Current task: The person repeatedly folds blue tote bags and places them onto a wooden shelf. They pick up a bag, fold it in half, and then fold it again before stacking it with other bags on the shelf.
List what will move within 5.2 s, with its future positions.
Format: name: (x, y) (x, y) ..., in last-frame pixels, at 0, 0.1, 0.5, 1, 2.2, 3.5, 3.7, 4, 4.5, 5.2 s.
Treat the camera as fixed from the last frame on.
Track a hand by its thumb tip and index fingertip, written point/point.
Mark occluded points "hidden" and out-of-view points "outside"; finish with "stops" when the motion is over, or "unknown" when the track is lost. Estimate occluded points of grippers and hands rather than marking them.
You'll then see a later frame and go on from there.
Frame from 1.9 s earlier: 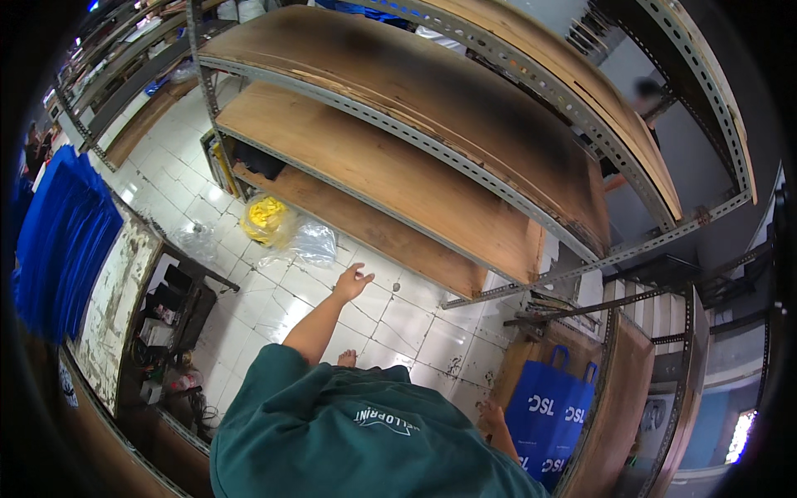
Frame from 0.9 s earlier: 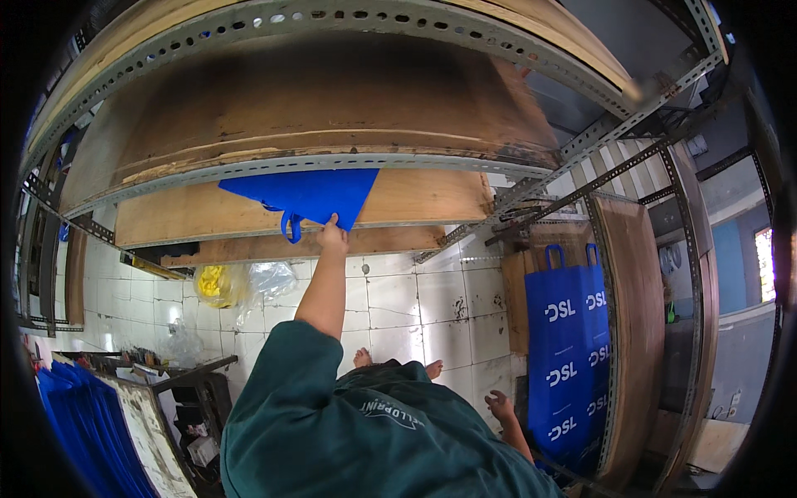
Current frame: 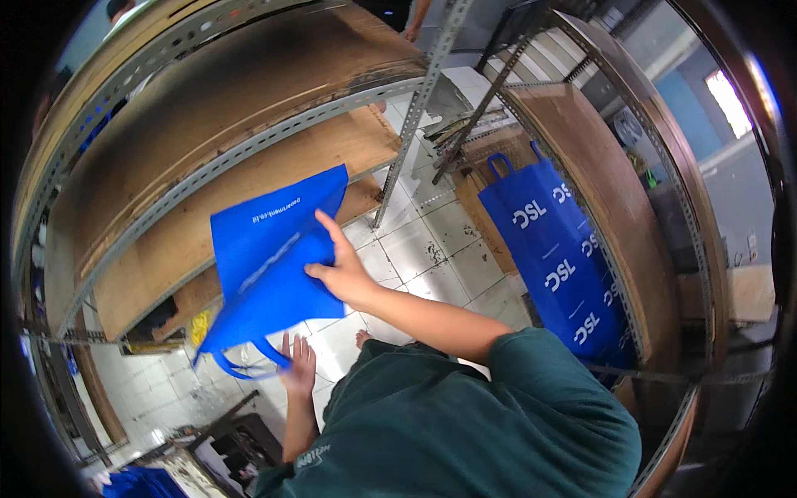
blue DSL tote bag: (274, 264) (302, 263) (420, 264) (505, 253) (505, 151) stops
left hand: (274, 350)/(289, 334) (253, 378)/(275, 351) (319, 322)/(321, 311) (449, 221)/(449, 207) (488, 130)/(488, 111) (438, 292)/(428, 283) (424, 300)/(410, 295) (391, 337)/(385, 330) (349, 328)/(336, 314) (273, 361)/(262, 358)
right hand: (309, 269)/(317, 212) (347, 276)/(349, 221) (479, 288)/(485, 248) (544, 294)/(551, 261) (524, 187)/(536, 184) (487, 348)/(485, 344) (528, 373)/(526, 369) (528, 283)/(530, 279) (490, 307)/(487, 294) (410, 275)/(412, 261)

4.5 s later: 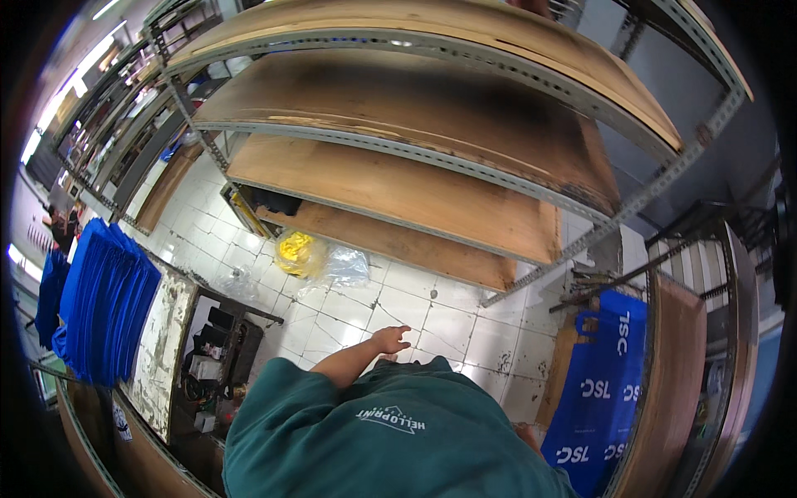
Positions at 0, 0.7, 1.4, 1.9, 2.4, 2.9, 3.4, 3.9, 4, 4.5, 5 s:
blue DSL tote bag: hidden hidden hidden (374, 183) (378, 186) (440, 268) (552, 369) (575, 485) (577, 493) outside outside
left hand: (409, 346)/(410, 330) (331, 313)/(324, 304) (402, 235)/(393, 218) (388, 193)/(394, 210) (363, 207)/(377, 211) (424, 306)/(428, 295) (469, 395)/(479, 390) (532, 417)/(542, 399) (544, 427)/(555, 408) (614, 453)/(627, 444) (640, 471)/(645, 459)
right hand: (507, 429)/(515, 419) (484, 354)/(494, 346) (482, 418)/(491, 416) (462, 449)/(472, 450) (462, 405)/(475, 401) (453, 291)/(491, 277) (568, 404)/(605, 389) outside outside unknown

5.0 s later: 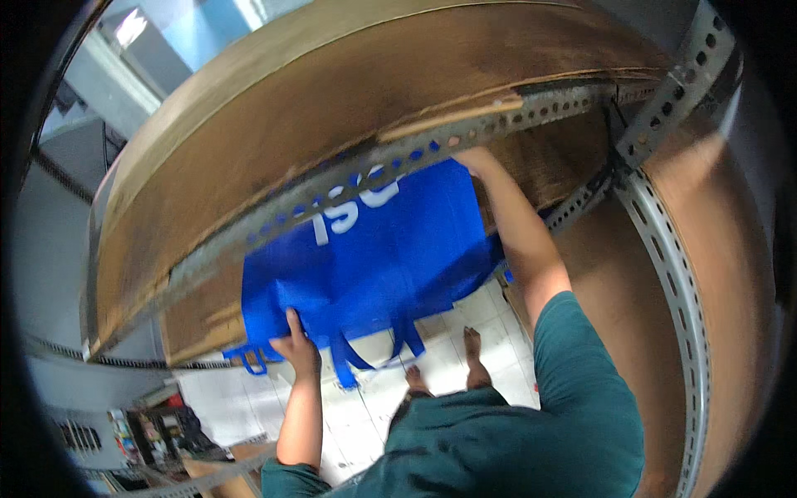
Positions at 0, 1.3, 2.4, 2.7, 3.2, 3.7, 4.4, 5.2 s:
blue DSL tote bag: (367, 243) (433, 136) (453, 117) (488, 107) (485, 94) (498, 116) (485, 135) (455, 179)
left hand: (291, 311)/(278, 303) (364, 244)/(345, 229) (351, 254)/(335, 232) (352, 258)/(334, 231) (358, 258)/(338, 229) (356, 261)/(336, 232) (366, 257)/(343, 237) unknown
right hand: (441, 148)/(437, 122) (435, 115)/(463, 96) (518, 107)/(544, 107) (506, 113)/(534, 109) (474, 127)/(506, 115) (476, 123)/(510, 112) (470, 128)/(504, 116) (381, 379)/(360, 360)

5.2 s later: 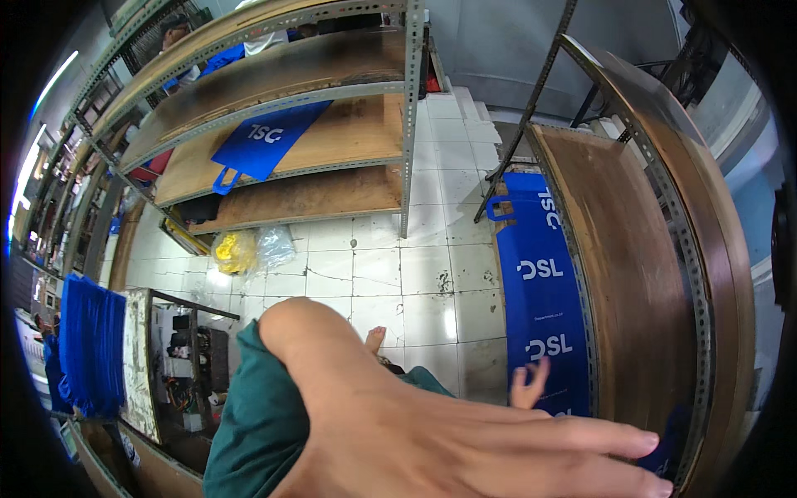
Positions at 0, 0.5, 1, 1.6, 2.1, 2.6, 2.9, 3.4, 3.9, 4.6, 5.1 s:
blue DSL tote bag: (268, 137) (268, 137) (261, 152) (254, 148) (293, 230) (462, 251) (492, 269) (529, 250) (605, 325) (579, 404) (591, 397)
left hand: outside (260, 139)/(299, 124) (270, 177)/(266, 187) (277, 179)/(266, 174) (340, 287)/(343, 269) (367, 253)/(378, 246) (437, 218)/(464, 202) (481, 186)/(513, 171) (608, 268)/(625, 274) (622, 372)/(635, 385) (622, 359)/(634, 371)
right hand: (521, 370)/(544, 357) (494, 367)/(506, 361) (504, 379)/(515, 375) (316, 170)/(338, 171) (329, 188)/(342, 156) (525, 307)/(557, 262) (524, 358)/(566, 337) (504, 377)/(546, 384) (571, 399)/(607, 426) (497, 442)/(482, 455) (545, 450)/(539, 465)

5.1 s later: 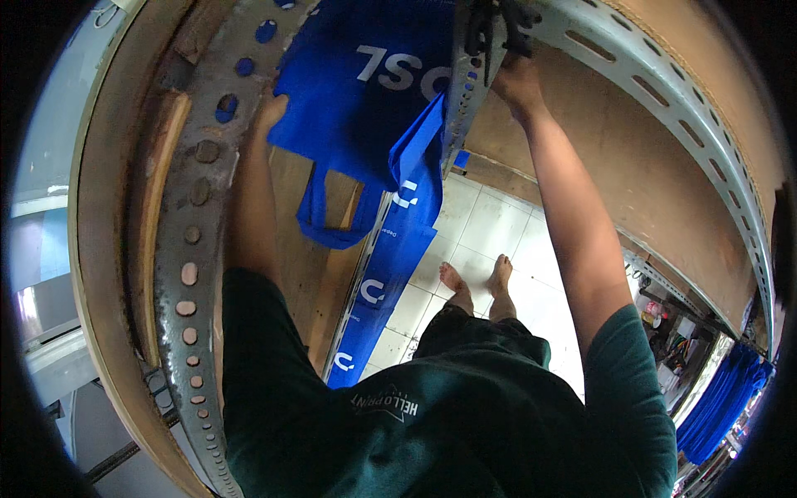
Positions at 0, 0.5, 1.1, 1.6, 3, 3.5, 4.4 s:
blue DSL tote bag: (380, 81) (398, 30) (408, 36) (409, 35) outside stops
blue DSL tote bag: hidden hidden hidden hidden (512, 485) (512, 485) (523, 445)
left hand: (283, 98)/(276, 74) (295, 60)/(274, 38) (294, 64)/(292, 56) (293, 70)/(290, 59) (485, 356)/(475, 376) (523, 439)/(518, 425) (550, 458)/(537, 469)
right hand: (475, 62)/(481, 49) (502, 13)/outside (511, 35)/(515, 18) (508, 57)/(514, 39) (469, 192)/(449, 198) (435, 160)/(426, 150) (504, 492)/outside

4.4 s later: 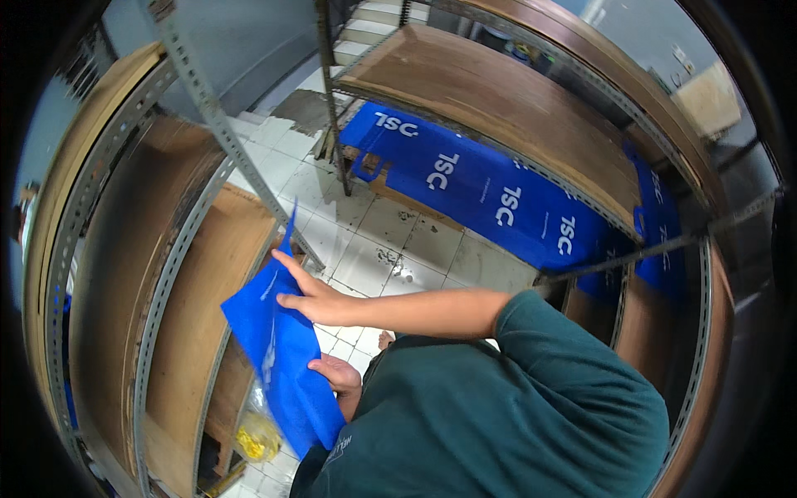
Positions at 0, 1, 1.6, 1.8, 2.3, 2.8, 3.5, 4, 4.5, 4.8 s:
blue DSL tote bag: (280, 349) (563, 205) (603, 156) (615, 151) (620, 158) (616, 156) (614, 159) (609, 155) (609, 157) (585, 152)
left hand: (315, 364)/(293, 349) (461, 191)/(460, 185) (555, 78)/(542, 71) (564, 98)/(551, 81) (447, 251)/(430, 229) (455, 258)/(439, 238) (454, 271)/(438, 254) (447, 273)/(430, 257) (442, 276)/(424, 260) (420, 298)/(398, 285)
right hand: (277, 298)/(275, 246) (629, 238)/(646, 206) (633, 188)/(650, 190) (626, 166)/(643, 178) (626, 171)/(640, 193) (624, 172)/(637, 192) (622, 173)/(636, 192) (621, 169)/(634, 189) (619, 169)/(631, 184) (616, 171)/(628, 183)

